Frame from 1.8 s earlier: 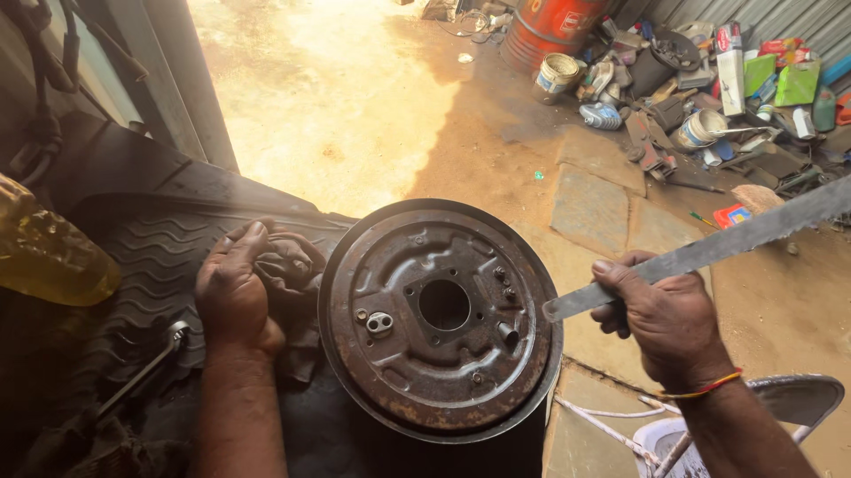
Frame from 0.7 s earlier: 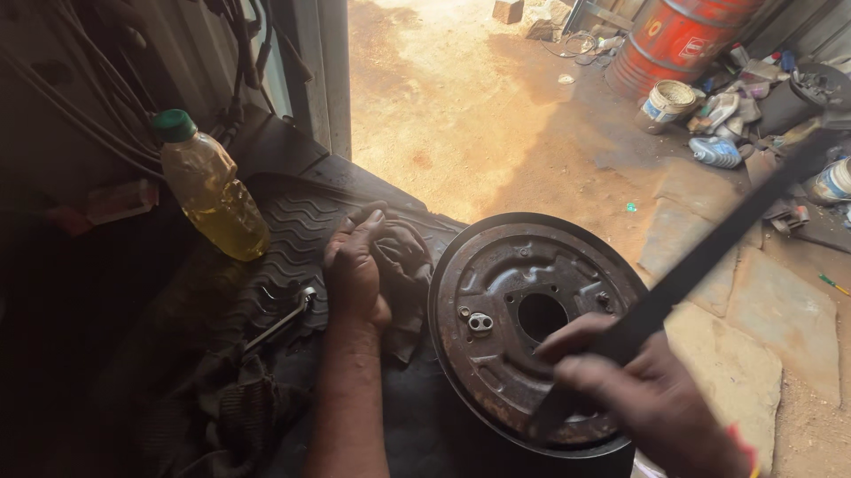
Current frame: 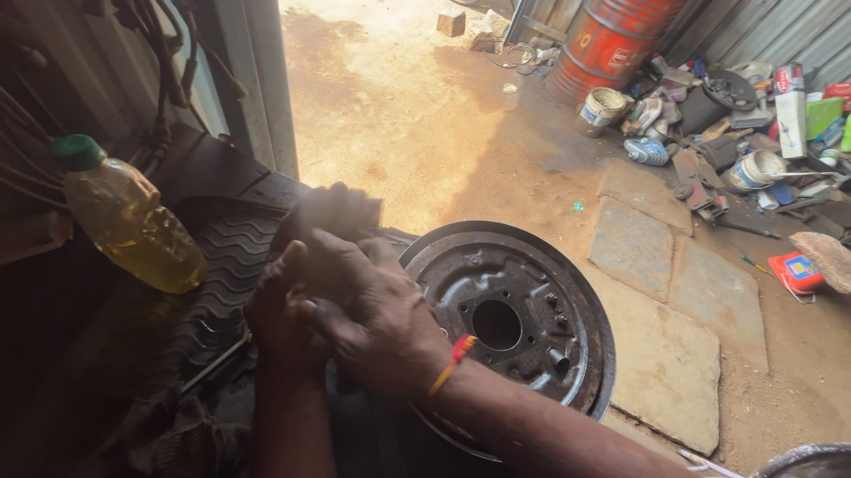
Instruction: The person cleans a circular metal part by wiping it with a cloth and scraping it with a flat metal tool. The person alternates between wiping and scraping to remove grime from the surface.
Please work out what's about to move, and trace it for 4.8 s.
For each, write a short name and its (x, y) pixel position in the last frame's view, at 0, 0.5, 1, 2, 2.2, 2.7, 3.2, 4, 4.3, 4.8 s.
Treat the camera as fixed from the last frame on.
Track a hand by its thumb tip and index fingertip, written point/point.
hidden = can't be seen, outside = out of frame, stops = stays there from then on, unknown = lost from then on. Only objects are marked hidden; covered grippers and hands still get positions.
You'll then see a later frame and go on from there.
grey-brown wiping cloth: (332, 239) (575, 143) (517, 272) (443, 366) (395, 322) (384, 324) (414, 265) (512, 290) (456, 229) (563, 330)
long flat metal scraper blade: (470, 373) (389, 436) stops
left hand: (280, 248)/(315, 184) (364, 249)/(368, 193) (387, 257)/(389, 229) (385, 246)/(405, 238) (366, 241)/(392, 232) (332, 231)/(383, 227) (338, 227)/(383, 227) (374, 232)/(391, 229) (388, 234)/(402, 227) (383, 232)/(396, 228)
right hand: (309, 300)/(317, 225) (589, 187)/(570, 157) (477, 311)/(469, 275) (437, 432)/(410, 415) (401, 364)/(383, 352) (391, 364)/(377, 359) (422, 286)/(412, 282) (526, 257)/(522, 246) (454, 249)/(440, 235) (586, 352)/(582, 317)

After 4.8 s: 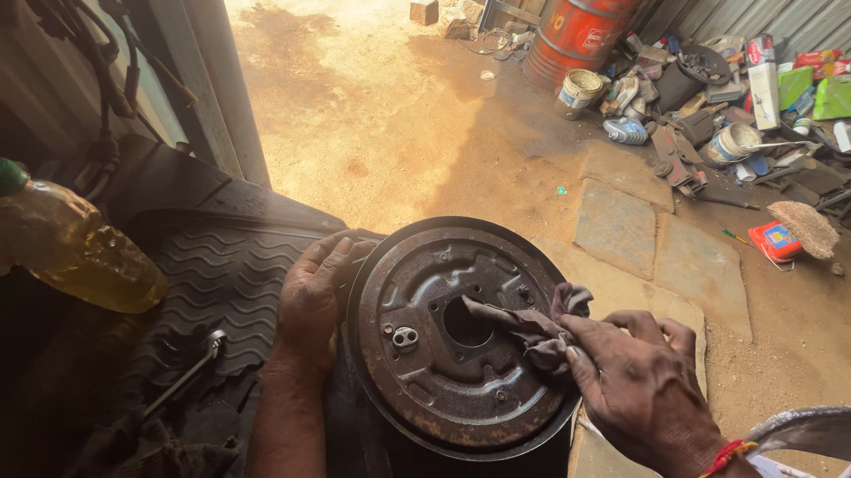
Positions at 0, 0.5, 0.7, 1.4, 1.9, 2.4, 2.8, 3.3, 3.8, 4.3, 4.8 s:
grey-brown wiping cloth: (543, 327) (551, 364) (465, 406) (406, 384) (464, 329) (424, 263) (424, 263) (382, 279) (389, 261) (490, 268) (532, 305)
left hand: (343, 245)/(360, 238) (339, 246)/(356, 234) (344, 245)/(359, 235) (343, 250)/(357, 240) (339, 250)/(354, 241) (331, 253)/(344, 242) (342, 256)/(363, 250) (352, 258)/(363, 244) (360, 262)/(362, 243) stops
right hand: (567, 348)/(561, 310) (552, 422)/(562, 360) outside/(479, 425) (440, 471)/(428, 392) (524, 330)/(501, 298) (450, 293)/(437, 274) (438, 273)/(425, 267) (413, 276)/(406, 266) (421, 272)/(411, 265) (506, 294)/(501, 260) (562, 362)/(545, 330)

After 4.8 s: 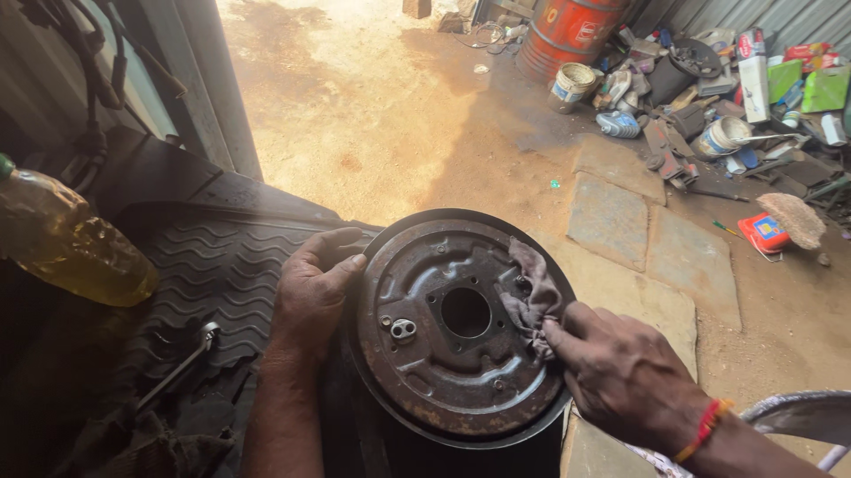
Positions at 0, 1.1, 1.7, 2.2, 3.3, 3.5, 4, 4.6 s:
grey-brown wiping cloth: (533, 295) (507, 271) (644, 220) (518, 278) (445, 373) (402, 365) (493, 274) (411, 292)
right hand: (563, 350)/(546, 319) (527, 317)/(520, 299) (658, 225)/(634, 220) (528, 311)/(524, 299) (462, 401)/(448, 389) (417, 364)/(412, 357) (498, 276)/(477, 266) (433, 301)/(409, 299)

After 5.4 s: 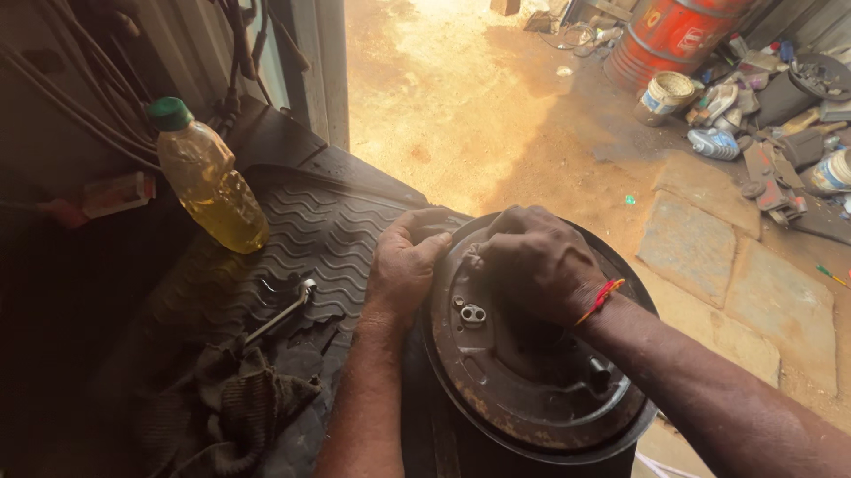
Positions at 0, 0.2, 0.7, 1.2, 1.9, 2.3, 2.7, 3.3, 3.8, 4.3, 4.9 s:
grey-brown wiping cloth: (479, 259) (466, 273) (500, 352) (605, 339) (569, 388) (557, 394) (425, 324) (486, 393) (436, 398) (429, 386) (478, 422)
left hand: (446, 232)/(447, 211) (446, 231)/(449, 212) (447, 229)/(448, 208) (446, 228)/(446, 206) (447, 227)/(449, 208) (442, 219)/(448, 209) (399, 210)/(424, 208) (394, 212)/(413, 207) (394, 213)/(413, 208) (417, 215)/(428, 208) (447, 228)/(443, 214)
right hand: (476, 267)/(478, 273) (476, 284)/(469, 286) (527, 398)/(502, 374) (601, 370)/(587, 349) (593, 442)/(549, 407) (586, 430)/(547, 409) (415, 323)/(426, 330) (497, 384)/(490, 377) (437, 415)/(437, 387) (436, 379)/(443, 370) (447, 420)/(425, 383)

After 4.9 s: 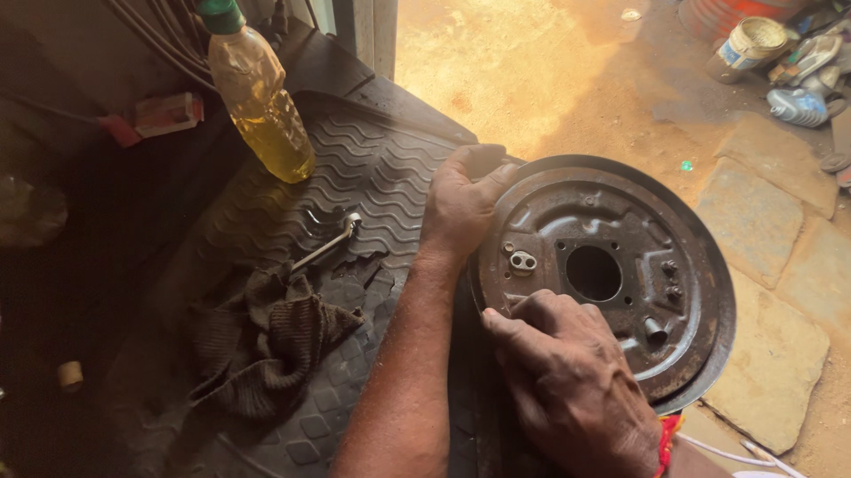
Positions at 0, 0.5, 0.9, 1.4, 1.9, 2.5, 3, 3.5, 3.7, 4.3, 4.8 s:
round rusty metal brake backing plate: (600, 284) (608, 281) (606, 276) (605, 278) (599, 275) (594, 275) (596, 268) (597, 262) (596, 263) (572, 261) (603, 272)
grey-brown wiping cloth: (533, 358) (569, 390) (543, 347) (577, 373) (609, 396) (687, 359) (719, 322) (589, 362) (579, 368) (699, 336) (694, 350)
left hand: (508, 161)/(502, 149) (513, 166)/(507, 150) (513, 165)/(508, 152) (520, 167)/(512, 148) (517, 166)/(505, 141) (516, 164)/(504, 140) (519, 156)/(511, 138) (478, 126)/(485, 120) (480, 130)/(487, 131) (482, 135)/(480, 128) (467, 143)/(471, 143)
right hand: (505, 351)/(485, 313) (615, 445)/(565, 387) (549, 362)/(544, 332) (634, 416)/(573, 374) (651, 409)/(619, 383) (690, 392)/(668, 375) (698, 386)/(698, 354) (590, 376)/(600, 365) (576, 381)/(593, 361) (718, 369)/(680, 352) (691, 406)/(667, 389)

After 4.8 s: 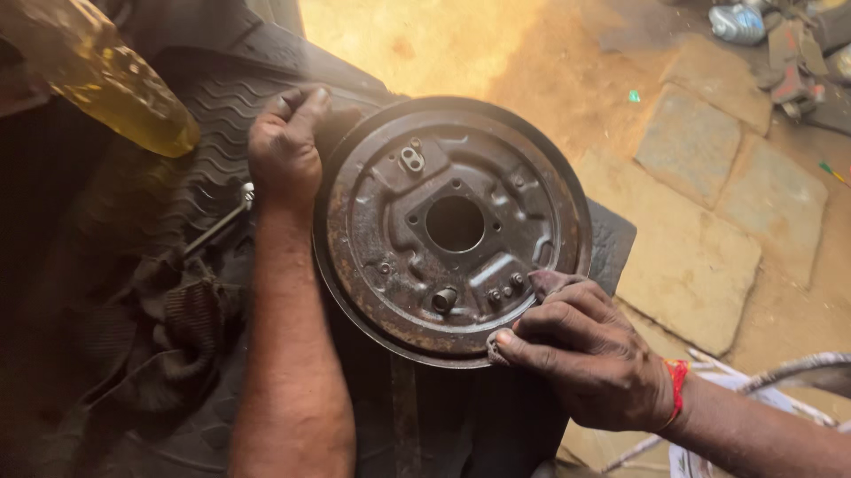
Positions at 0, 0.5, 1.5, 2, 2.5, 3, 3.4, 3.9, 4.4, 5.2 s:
round rusty metal brake backing plate: (452, 232) (459, 223) (453, 222) (455, 220) (445, 218) (440, 229) (436, 220) (443, 223) (472, 221) (442, 239)
grey-brown wiping cloth: (535, 303) (555, 291) (569, 195) (555, 176) outside (621, 166) (504, 114) (572, 245) (694, 201) (479, 171)
left hand: (322, 102)/(331, 101) (333, 241)/(318, 206) (313, 247)/(304, 217) (314, 244)/(300, 216) (308, 232)/(303, 201) (310, 241)/(304, 213) (300, 240)/(294, 207) (307, 241)/(296, 212) (417, 269)/(380, 229) (542, 218)/(488, 156)
right hand: (533, 356)/(502, 343) (548, 359)/(511, 340) (603, 276)/(581, 266) (593, 245)/(589, 241) (676, 21)/outside (639, 138)/(631, 114) (505, 127)/(487, 112) (581, 231)/(573, 240) (757, 121)/(698, 110) (572, 192)/(565, 159)

